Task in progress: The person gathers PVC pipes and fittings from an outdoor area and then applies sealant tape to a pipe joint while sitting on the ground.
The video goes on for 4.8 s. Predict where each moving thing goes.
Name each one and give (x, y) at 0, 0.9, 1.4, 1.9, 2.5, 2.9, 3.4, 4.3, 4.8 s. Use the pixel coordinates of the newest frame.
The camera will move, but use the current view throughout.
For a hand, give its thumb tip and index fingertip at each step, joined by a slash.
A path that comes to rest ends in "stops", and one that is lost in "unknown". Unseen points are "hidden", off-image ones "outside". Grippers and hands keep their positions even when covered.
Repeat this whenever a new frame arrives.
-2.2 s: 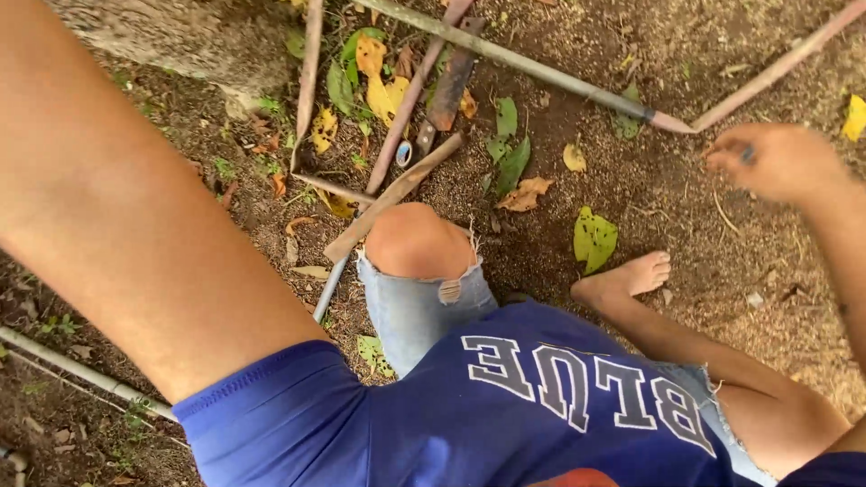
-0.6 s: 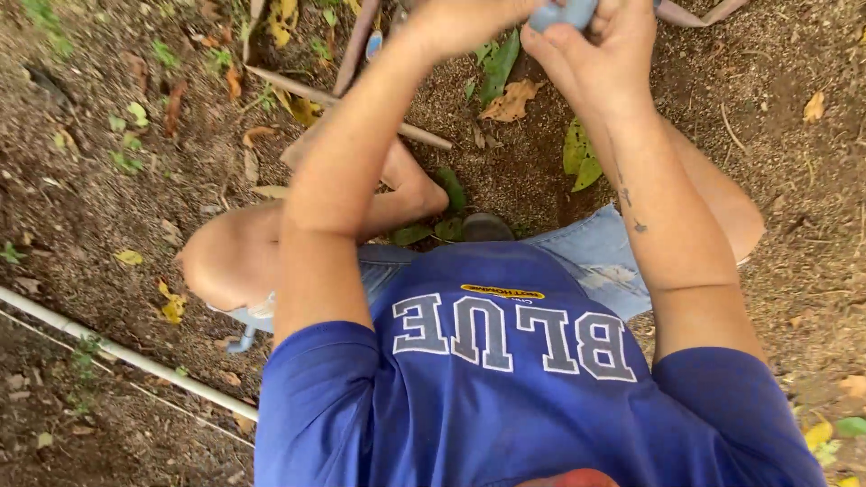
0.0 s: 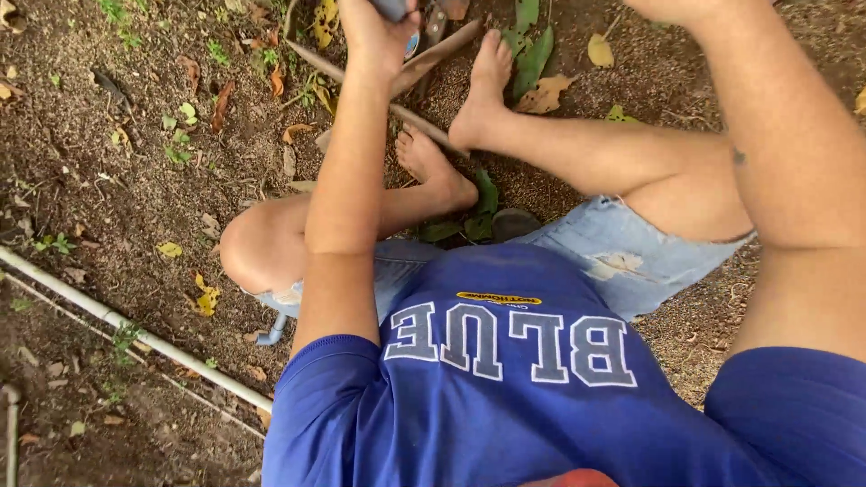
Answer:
small blue-gray PVC fitting: (391, 8) (307, 50) (263, 66) (258, 137) (295, 182) (302, 188) (335, 217) (333, 213) (336, 225)
long mossy green-gray PVC pipe: hidden outside (562, 62) (514, 90) (515, 93) (521, 97) (543, 119) (535, 128) (535, 128)
left hand: outside (284, 25)/(302, 34) (234, 45)/(252, 56) (230, 129)/(251, 124) (266, 162)/(296, 154) (275, 173)/(303, 165) (317, 207)/(337, 194) (316, 191)/(326, 208) (431, 220)/(436, 197)
right hand: (552, 26)/outside outside (611, 59)/(625, 63) (555, 77)/(559, 70) (464, 109)/(485, 96) (473, 107)/(499, 104) (489, 133)/(520, 134) (487, 139)/(500, 142) (456, 156)/(441, 110)

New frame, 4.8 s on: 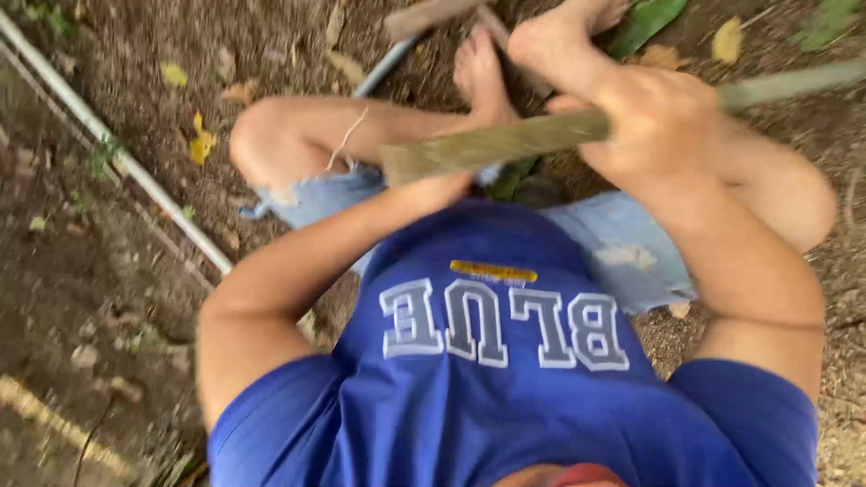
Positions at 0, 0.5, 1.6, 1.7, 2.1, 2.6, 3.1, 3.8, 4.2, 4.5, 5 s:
small blue-gray PVC fitting: (392, 127) (389, 141) (408, 164) (412, 163) (419, 151) (391, 191) (414, 151) (425, 146) stops
long mossy green-gray PVC pipe: (649, 115) (640, 104) (635, 119) (633, 120) (623, 122) (616, 138) (605, 105) (626, 101) (629, 96) stops
left hand: (478, 161)/(493, 138) (378, 87)/(403, 121) (399, 145)/(407, 152) (402, 148)/(403, 156) (416, 148)/(405, 148) (419, 201)/(401, 173) (408, 162)/(401, 162) (412, 153)/(411, 150) (409, 154)/(416, 151) (408, 154)/(409, 150) (414, 157)/(437, 154)
right hand: (554, 108)/(559, 45) (572, 91)/(625, 112) (567, 109)/(601, 125) (562, 110)/(599, 129) (578, 130)/(584, 137) (552, 115)/(597, 140) (558, 110)/(565, 109) (571, 118)/(578, 109) (550, 104)/(584, 107) (551, 104)/(583, 107) (572, 117)/(574, 116)

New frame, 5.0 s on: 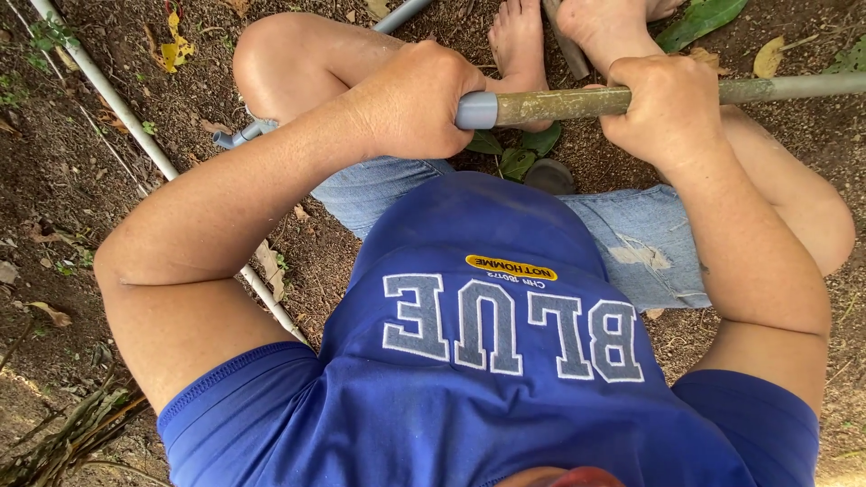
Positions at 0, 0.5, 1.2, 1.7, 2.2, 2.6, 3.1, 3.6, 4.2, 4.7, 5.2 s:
small blue-gray PVC fitting: (475, 111) (485, 115) (495, 121) (455, 135) (459, 101) (474, 146) (470, 132) (490, 142) (494, 132) (512, 124) (531, 123)
long mossy green-gray PVC pipe: (683, 96) (684, 99) (687, 98) (719, 111) (747, 103) (749, 102) (744, 91) (736, 92) (749, 93) (763, 104) (693, 106)
left hand: (454, 125)/(479, 126) (466, 134)/(472, 129) (479, 138)/(474, 130) (462, 159)/(454, 146) (473, 119)/(466, 107) (466, 140)/(472, 131) (462, 143)/(467, 121) (493, 157)/(486, 140) (497, 150)/(484, 130) (512, 136)/(502, 122) (534, 137)/(523, 113)
right hand: (612, 107)/(615, 106) (614, 113)/(619, 108) (606, 97)/(632, 100) (577, 136)/(580, 122) (575, 114)/(580, 105) (560, 154)/(579, 153) (566, 136)/(581, 133) (577, 133)/(585, 137) (586, 131)/(584, 126) (605, 120)/(597, 117) (621, 106)/(627, 95)

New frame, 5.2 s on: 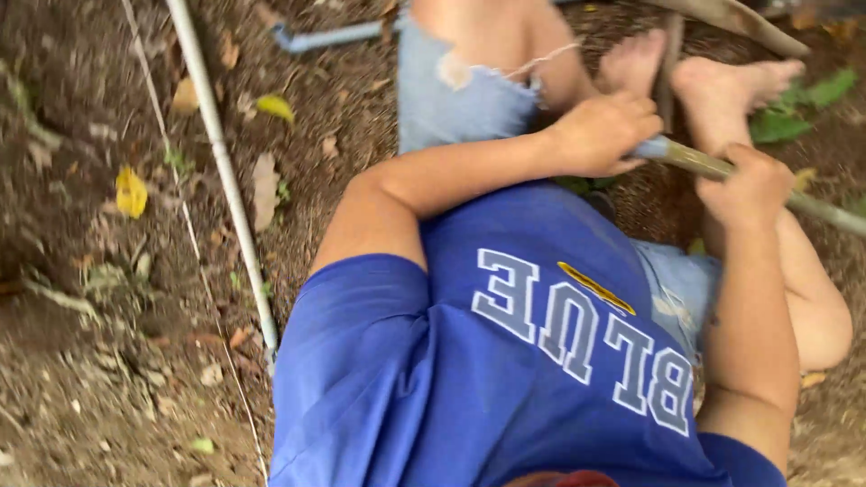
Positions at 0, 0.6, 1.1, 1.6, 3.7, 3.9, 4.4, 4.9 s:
small blue-gray PVC fitting: (649, 147) (661, 145) (653, 128) (645, 110) (286, 30) outside (352, 90) (369, 24)
long mossy green-gray PVC pipe: (771, 192) (744, 176) (809, 210) outside (753, 253) (758, 230) outside outside
gray PVC pipe with elbow: (338, 37) (338, 37) (338, 37) (338, 37) (489, 36) outside (562, 69) (560, 76)
left hand: (643, 162)/(648, 135) (635, 140)/(643, 149) (607, 138)/(606, 141) (636, 127)/(631, 119) (290, 18)/(295, 32) outside (358, 108)/(373, 94) (395, 16)/outside
right hand: (706, 168)/(715, 161) (738, 166)/(750, 185) (619, 166)/(629, 170) (723, 138)/(788, 189) (769, 218)/(765, 224) (741, 201)/(764, 211) (503, 140)/(559, 52) (470, 87)/(491, 95)

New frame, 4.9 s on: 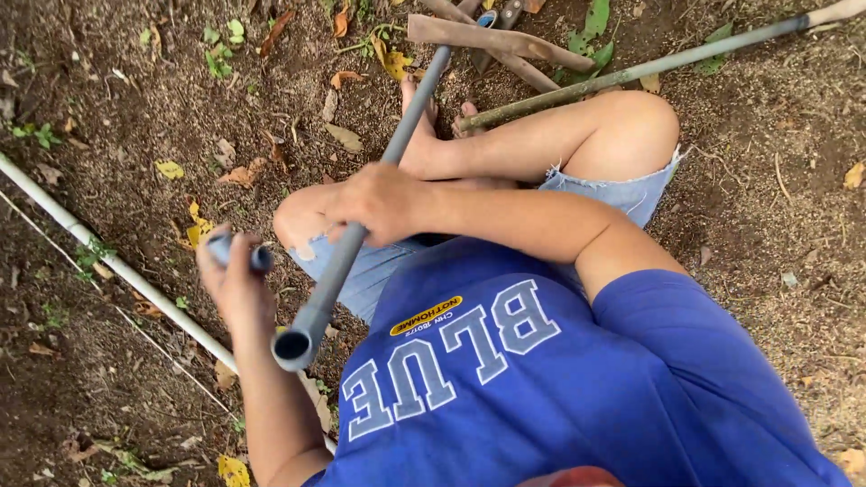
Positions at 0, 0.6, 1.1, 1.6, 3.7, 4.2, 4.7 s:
small blue-gray PVC fitting: (240, 253) (378, 101) (407, 94) (441, 87) stops
gray PVC pipe with elbow: (386, 169) (500, 193) (501, 234) (445, 218) hidden hidden (359, 211)
brown pipe with red interior: hidden hidden hidden hidden hidden (670, 239) (716, 209)
left hand: (250, 235)/(231, 232) (381, 102)/(372, 93) (472, 242)/(468, 142) (458, 211)/(451, 219) unknown
right hand: (328, 233)/(346, 224) (471, 302)/(473, 213) (474, 341)/(463, 243) (370, 378)/(366, 343) unknown

